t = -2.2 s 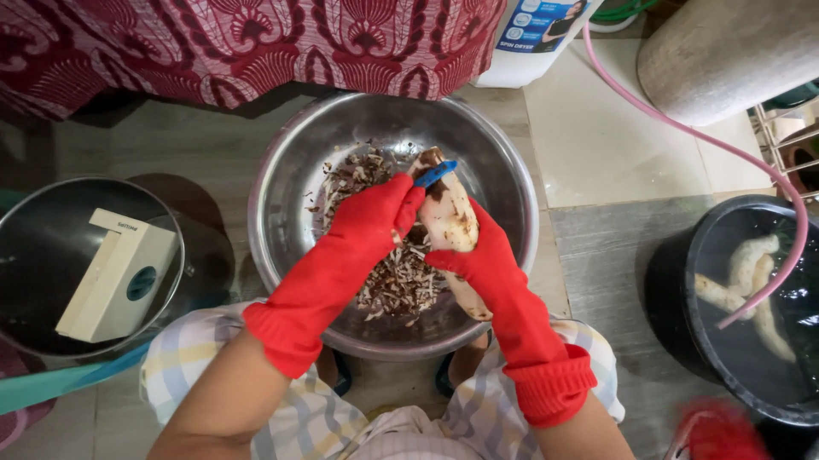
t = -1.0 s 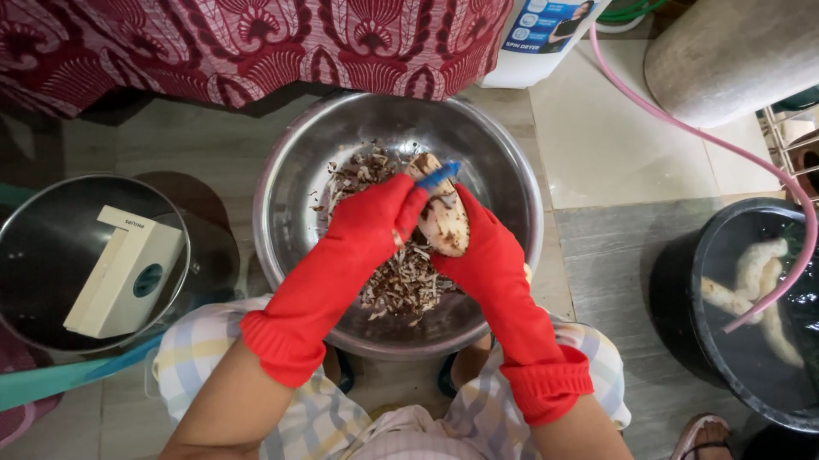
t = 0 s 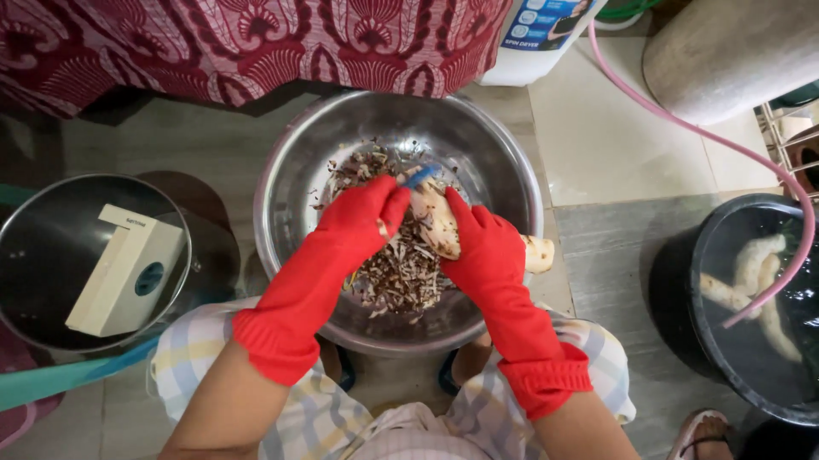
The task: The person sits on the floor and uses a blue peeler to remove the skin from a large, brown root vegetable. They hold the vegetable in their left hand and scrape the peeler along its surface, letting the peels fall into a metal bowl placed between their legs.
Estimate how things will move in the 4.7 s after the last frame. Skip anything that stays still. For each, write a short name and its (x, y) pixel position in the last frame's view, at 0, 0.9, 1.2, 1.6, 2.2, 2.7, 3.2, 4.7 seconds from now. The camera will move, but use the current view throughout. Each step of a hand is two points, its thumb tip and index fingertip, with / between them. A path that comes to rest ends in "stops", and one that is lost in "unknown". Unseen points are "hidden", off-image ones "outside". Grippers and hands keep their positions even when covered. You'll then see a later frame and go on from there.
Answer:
blue vegetable peeler: (412, 183) (428, 187) (439, 203) (427, 175) (428, 177) (445, 206) (406, 162) (407, 193)
large, mostly peeled root vegetable: (445, 230) (454, 224) (462, 227) (457, 228) (462, 224) (460, 229) (454, 223) (450, 209)
left hand: (410, 194)/(396, 204) (423, 202)/(414, 210) (428, 221)/(414, 229) (430, 189)/(413, 201) (427, 192)/(422, 204) (430, 211)/(422, 216) (411, 187)/(400, 191) (447, 197)/(437, 172)
right hand: (447, 255)/(449, 191) (424, 253)/(450, 190) (432, 253)/(456, 193) (425, 252)/(457, 184) (427, 241)/(461, 177) (422, 246)/(443, 211) (425, 251)/(446, 208) (475, 196)/(477, 171)

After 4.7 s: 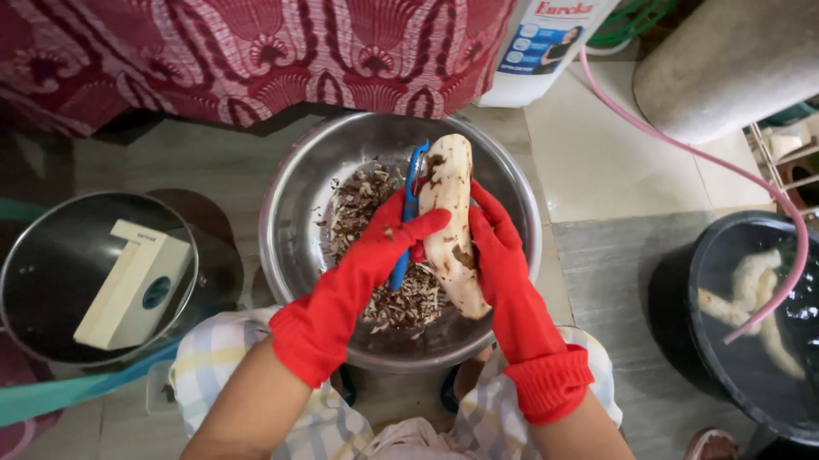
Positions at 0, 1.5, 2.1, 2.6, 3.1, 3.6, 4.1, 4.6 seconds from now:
blue vegetable peeler: (409, 211) (404, 219) (374, 194) (345, 179) (394, 182) (402, 173) (459, 272) (466, 241)
large, mostly peeled root vegetable: (450, 226) (435, 240) (415, 198) (389, 193) (429, 217) (446, 225) (506, 194) (495, 205)
left hand: (448, 214)/(437, 191) (431, 227)/(434, 208) (403, 194)/(404, 177) (360, 179)/(373, 172) (402, 211)/(429, 198) (437, 192)/(442, 163) (454, 282)/(450, 270) (459, 231)/(444, 269)
right hand: (474, 213)/(476, 190) (413, 232)/(477, 172) (398, 284)/(433, 220) (463, 246)/(462, 220) (473, 213)/(428, 237) (468, 211)/(418, 256) (523, 192)/(491, 196) (504, 194)/(496, 186)

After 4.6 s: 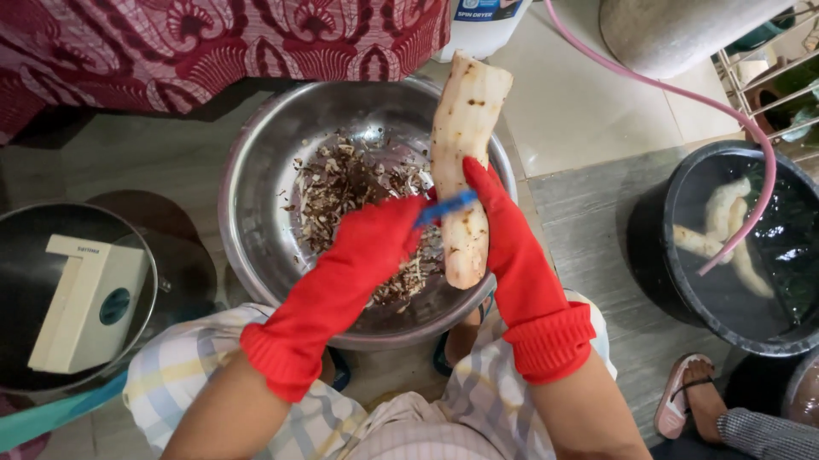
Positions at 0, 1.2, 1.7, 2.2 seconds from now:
blue vegetable peeler: (431, 213) (410, 189) (375, 160) (335, 136)
large, mostly peeled root vegetable: (458, 170) (460, 165) (449, 179) (411, 234)
left hand: (422, 204)/(412, 246) (412, 212)/(415, 205) (387, 198)/(379, 178) (350, 176)/(345, 178)
right hand: (466, 158)/(459, 149) (476, 168)/(439, 161) (452, 187)/(449, 161) (399, 241)/(409, 192)

